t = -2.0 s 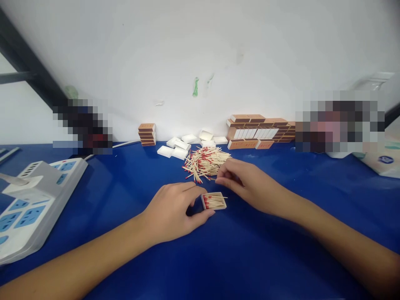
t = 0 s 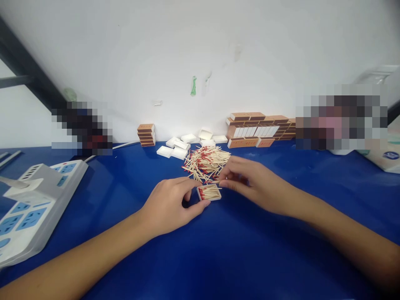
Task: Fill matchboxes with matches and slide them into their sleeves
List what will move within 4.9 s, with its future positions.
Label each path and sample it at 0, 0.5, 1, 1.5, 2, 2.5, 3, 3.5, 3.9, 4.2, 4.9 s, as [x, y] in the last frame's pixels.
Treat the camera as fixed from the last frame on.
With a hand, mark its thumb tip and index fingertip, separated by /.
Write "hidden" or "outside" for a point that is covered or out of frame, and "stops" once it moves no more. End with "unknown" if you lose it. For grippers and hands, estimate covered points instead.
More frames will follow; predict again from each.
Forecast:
white matchbox tray: [209, 193] [210, 194] [210, 195] [213, 198] stops
red-tipped match: [212, 185] [212, 192] [210, 195] [212, 198] [213, 199] hidden hidden hidden hidden hidden hidden
red-tipped match: hidden hidden hidden hidden hidden hidden [222, 184] [214, 195] [213, 197] [213, 197] hidden
left hand: [206, 201]/[203, 190] [208, 203]/[204, 192] [208, 204]/[204, 193] [210, 207]/[207, 195] [211, 210]/[208, 199] stops
right hand: [220, 180]/[224, 185] [216, 192]/[216, 196] [215, 199]/[214, 198] [215, 195]/[214, 196] [213, 201]/[215, 203] [221, 194]/[231, 199] [229, 180]/[233, 185] [220, 194]/[221, 197] [218, 196]/[219, 201] [220, 195]/[217, 201] [223, 185]/[218, 189]

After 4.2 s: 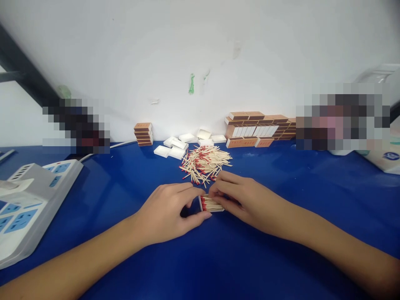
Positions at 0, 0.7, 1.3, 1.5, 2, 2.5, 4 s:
red-tipped match: hidden hidden [217, 178] [216, 178] [209, 193] [208, 197] hidden
left hand: [207, 212]/[206, 201] [206, 213]/[206, 199] [205, 209]/[203, 197] [204, 207]/[201, 195] [205, 207]/[203, 195] [205, 210]/[203, 197] [202, 215]/[197, 201]
right hand: [216, 197]/[214, 203] [220, 186]/[214, 191] [225, 180]/[229, 184] [222, 179]/[226, 183] [219, 189]/[220, 194] [217, 195]/[218, 200] [225, 110]/[225, 114]

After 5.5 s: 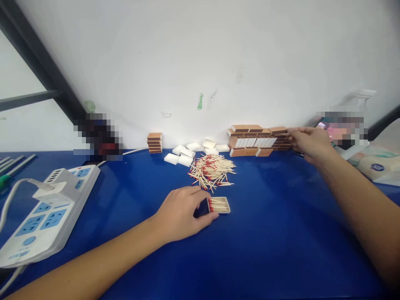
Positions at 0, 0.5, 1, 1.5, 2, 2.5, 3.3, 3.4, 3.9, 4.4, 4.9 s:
white matchbox tray: [219, 205] [219, 204] [204, 173] [203, 179] [208, 178] hidden hidden hidden hidden hidden hidden
brown matchbox sleeve: [292, 131] [293, 132] [222, 168] [214, 174] [210, 176] [155, 150] [169, 154] [169, 152] [168, 152] [172, 151] [172, 147]
left hand: [216, 214]/[211, 204] [217, 214]/[212, 204] [203, 183]/[199, 172] [206, 187]/[201, 175] [208, 190]/[199, 172] [154, 155]/[150, 150] [171, 158]/[164, 157] [171, 157]/[164, 156] [170, 156]/[163, 155] [175, 152]/[166, 154] [166, 150]/[169, 149]
right hand: [287, 131]/[288, 135] [288, 129]/[292, 133] [225, 164]/[232, 174] [222, 168]/[220, 169] [220, 183]/[208, 169] [220, 183]/[215, 176] [217, 188]/[219, 192] [217, 188]/[218, 191] [217, 190]/[217, 192] [216, 192]/[217, 193] [216, 194]/[215, 194]

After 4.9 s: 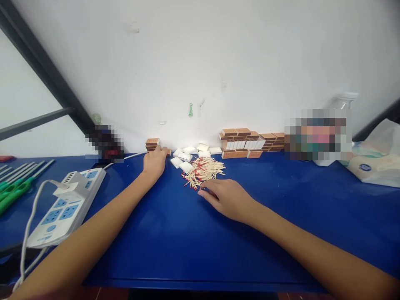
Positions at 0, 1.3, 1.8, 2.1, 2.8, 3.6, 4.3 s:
white matchbox tray: [186, 167] [185, 172] [199, 201] [201, 198] [202, 197] [202, 199] [207, 211]
small bunch of red-tipped matches: hidden hidden [210, 186] [212, 184] [204, 192] [203, 201] hidden
left hand: [161, 154]/[164, 153] [185, 177]/[185, 176] [199, 211]/[198, 194] [199, 206]/[196, 195] [201, 205]/[197, 195] [201, 207]/[198, 196] [204, 220]/[204, 207]
right hand: [201, 193]/[202, 193] [214, 181]/[212, 183] [213, 184]/[217, 188] [216, 183]/[220, 187] [209, 188]/[211, 193] [210, 191]/[213, 194] [206, 187]/[200, 184]

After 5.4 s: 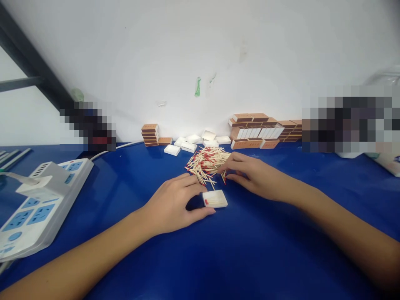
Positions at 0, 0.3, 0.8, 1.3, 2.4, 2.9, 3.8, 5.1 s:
white matchbox tray: [214, 199] [214, 200] [213, 196] [212, 196] [214, 196] [211, 191] [211, 189] [210, 195]
red-tipped match: [224, 177] [225, 176] [216, 184] [214, 197] hidden hidden hidden hidden
left hand: [214, 210]/[209, 197] [212, 210]/[208, 198] [211, 205]/[207, 193] [211, 205]/[206, 193] [211, 204]/[209, 192] [210, 198]/[210, 184] [209, 194]/[208, 184] [210, 206]/[206, 192]
right hand: [230, 174]/[219, 175] [226, 175]/[228, 178] [219, 183]/[222, 187] [224, 197]/[230, 192] [220, 186]/[216, 183] [218, 190]/[218, 193] [217, 187]/[217, 191] [218, 193]/[221, 199]

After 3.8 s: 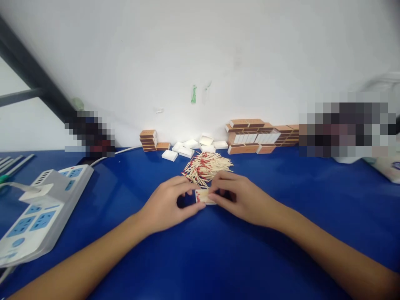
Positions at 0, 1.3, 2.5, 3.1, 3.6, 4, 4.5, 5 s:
white matchbox tray: [205, 197] [205, 203] [205, 202] [207, 206] [207, 205] [211, 212] [205, 202] [206, 204]
red-tipped match: hidden hidden [213, 185] [209, 199] [208, 203] hidden hidden hidden
wooden matchstick: hidden hidden hidden hidden hidden hidden [216, 190] [240, 240]
left hand: [203, 202]/[202, 192] [204, 214]/[200, 200] [204, 211]/[201, 197] [206, 216]/[201, 202] [205, 215]/[201, 202] [208, 223]/[205, 206] [204, 211]/[200, 199] [204, 213]/[200, 200]
right hand: [212, 195]/[212, 198] [212, 202]/[214, 207] [215, 188]/[222, 193] [218, 196]/[218, 200] [213, 196]/[218, 201] [212, 182]/[212, 182] [220, 180]/[223, 184] [211, 197]/[212, 201]

